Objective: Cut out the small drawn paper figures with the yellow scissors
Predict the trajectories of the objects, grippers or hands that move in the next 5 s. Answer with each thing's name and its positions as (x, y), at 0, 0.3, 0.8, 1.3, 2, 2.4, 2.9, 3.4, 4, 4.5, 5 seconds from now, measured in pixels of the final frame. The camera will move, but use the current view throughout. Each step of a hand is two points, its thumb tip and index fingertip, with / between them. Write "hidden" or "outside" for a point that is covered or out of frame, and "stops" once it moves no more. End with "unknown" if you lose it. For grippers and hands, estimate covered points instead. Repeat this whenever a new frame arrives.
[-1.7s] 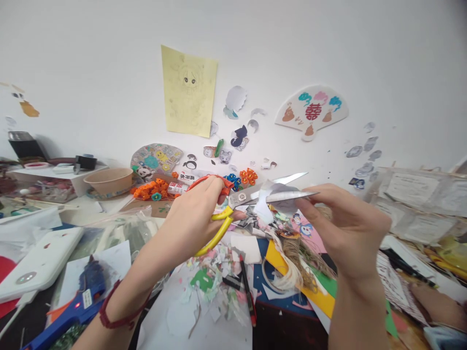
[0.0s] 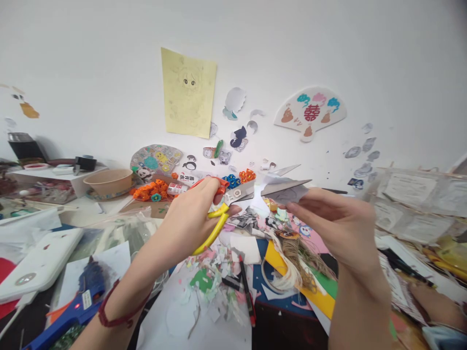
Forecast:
right hand: (288, 207)/(296, 208) (288, 207)/(298, 210) (286, 208)/(293, 203) (286, 204)/(291, 206) (285, 206)/(291, 212) (287, 206)/(288, 207) (289, 206)/(294, 209) (295, 207)/(306, 215) (295, 208)/(310, 218) (292, 207)/(306, 218) (288, 208)/(289, 211)

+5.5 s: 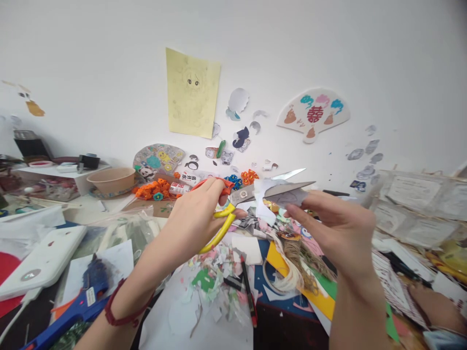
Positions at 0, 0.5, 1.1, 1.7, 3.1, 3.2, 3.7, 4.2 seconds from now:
left hand: (241, 207)/(219, 206) (240, 207)/(219, 205) (236, 205)/(217, 204) (239, 206)/(218, 205) (237, 201)/(216, 205) (238, 201)/(217, 204) (234, 202)/(221, 204) (230, 203)/(221, 204)
right hand: (290, 208)/(295, 217) (289, 208)/(302, 218) (280, 208)/(294, 222) (286, 207)/(292, 218) (281, 207)/(292, 223) (282, 207)/(292, 223) (280, 207)/(285, 222) (280, 208)/(279, 220)

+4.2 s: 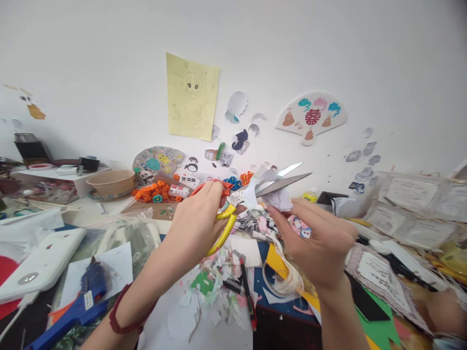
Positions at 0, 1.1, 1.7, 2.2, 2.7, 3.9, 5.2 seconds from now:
yellow and red handled scissors: (238, 196) (229, 197) (193, 208) (224, 184) (232, 191) (226, 181) (232, 185)
small white paper with drawn figure: (274, 193) (255, 191) (261, 193) (257, 207) (260, 216) (258, 197) (258, 200)
left hand: (229, 205)/(220, 206) (234, 205)/(214, 211) (193, 213)/(181, 208) (246, 200)/(231, 202) (251, 209)/(238, 204) (246, 193)/(235, 192) (249, 196)/(243, 194)
right hand: (278, 209)/(277, 221) (260, 201)/(263, 208) (266, 202)/(267, 208) (263, 212)/(263, 215) (263, 211)/(262, 214) (257, 210)/(260, 214) (264, 212)/(263, 210)

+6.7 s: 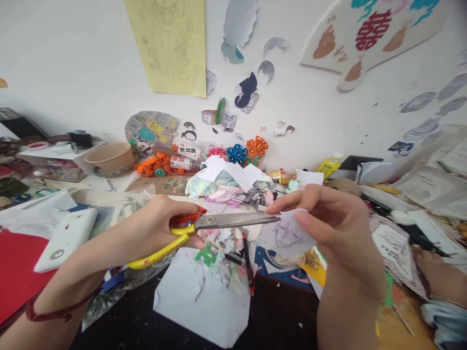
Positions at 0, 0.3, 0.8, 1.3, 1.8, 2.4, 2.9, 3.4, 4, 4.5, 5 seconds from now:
yellow and red handled scissors: (204, 222) (203, 223) (203, 225) (201, 222) (186, 202) (240, 194) (211, 184) (204, 181) (232, 186) (220, 181) (217, 178)
small white paper with drawn figure: (286, 234) (286, 236) (287, 236) (287, 236) (288, 227) (264, 225) (264, 197) (260, 195) (264, 204) (262, 177) (265, 181)
left hand: (205, 240)/(177, 231) (205, 243)/(179, 235) (203, 245)/(177, 235) (184, 233)/(177, 232) (187, 215)/(185, 199) (265, 218)/(249, 211) (251, 193)/(236, 193) (246, 195)/(229, 194) (255, 211)/(242, 204) (256, 191)/(239, 191) (252, 190)/(235, 190)
right hand: (288, 211)/(307, 225) (287, 212)/(307, 225) (286, 213)/(307, 226) (288, 211)/(308, 226) (292, 204)/(300, 215) (261, 209)/(260, 212) (265, 215)/(260, 197) (273, 203)/(268, 190) (277, 193)/(271, 174) (257, 196)/(260, 196) (266, 192)/(268, 184)

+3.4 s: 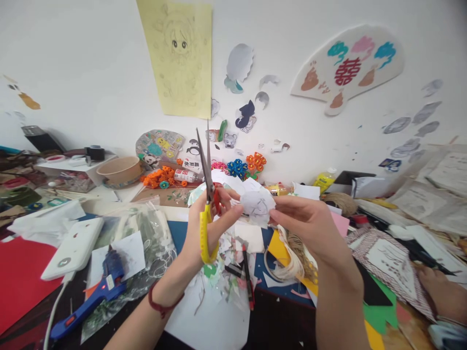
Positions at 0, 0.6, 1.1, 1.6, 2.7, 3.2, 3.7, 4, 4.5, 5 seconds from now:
yellow and red handled scissors: (209, 193) (233, 197) (223, 192) (220, 190) (218, 185) (239, 203) (254, 204) stops
small white paper with drawn figure: (257, 205) (260, 213) (258, 190) (261, 193) (284, 180) (297, 178) (302, 178) (296, 179) stops
left hand: (244, 204)/(230, 204) (252, 220)/(241, 213) (253, 202)/(238, 201) (250, 201)/(235, 201) (231, 196)/(225, 188) (246, 216)/(238, 204) (261, 217)/(247, 207) (258, 214)/(245, 206) (256, 217)/(243, 206) (257, 219)/(242, 208)
right hand: (268, 212)/(263, 201) (271, 203)/(265, 187) (254, 206)/(257, 206) (262, 202)/(264, 196) (291, 190)/(300, 180) (298, 192)/(313, 183) (290, 194)/(305, 186) (285, 194)/(298, 189) (284, 199)/(306, 189) (285, 200)/(306, 190)

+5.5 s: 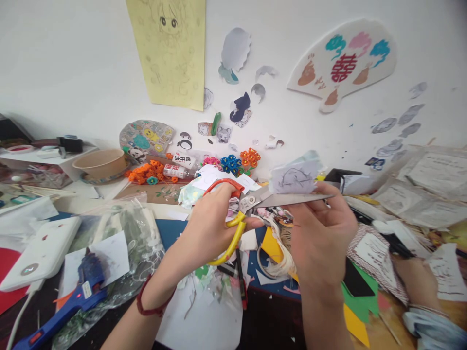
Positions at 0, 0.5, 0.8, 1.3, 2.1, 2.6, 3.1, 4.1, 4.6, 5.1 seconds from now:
yellow and red handled scissors: (248, 202) (249, 202) (249, 202) (250, 202) (250, 201) (250, 202) (247, 199) (228, 186) (211, 198) (211, 189)
small white paper with drawn figure: (295, 176) (296, 176) (297, 176) (298, 178) (296, 179) (297, 180) (298, 177) (221, 264) (219, 267) (230, 237)
left hand: (252, 216)/(239, 205) (254, 216)/(238, 205) (254, 216)/(238, 205) (258, 215)/(237, 207) (252, 215)/(238, 204) (253, 215)/(238, 205) (245, 214)/(234, 200) (234, 195)/(219, 194) (217, 211)/(204, 214) (220, 206)/(210, 202)
right hand: (285, 197)/(307, 188) (286, 198)/(308, 188) (288, 197)/(310, 188) (289, 199)/(313, 188) (291, 199)/(315, 187) (291, 199)/(311, 188) (282, 196)/(290, 183) (253, 215)/(253, 213) (222, 283)/(217, 256) (249, 231)/(231, 221)

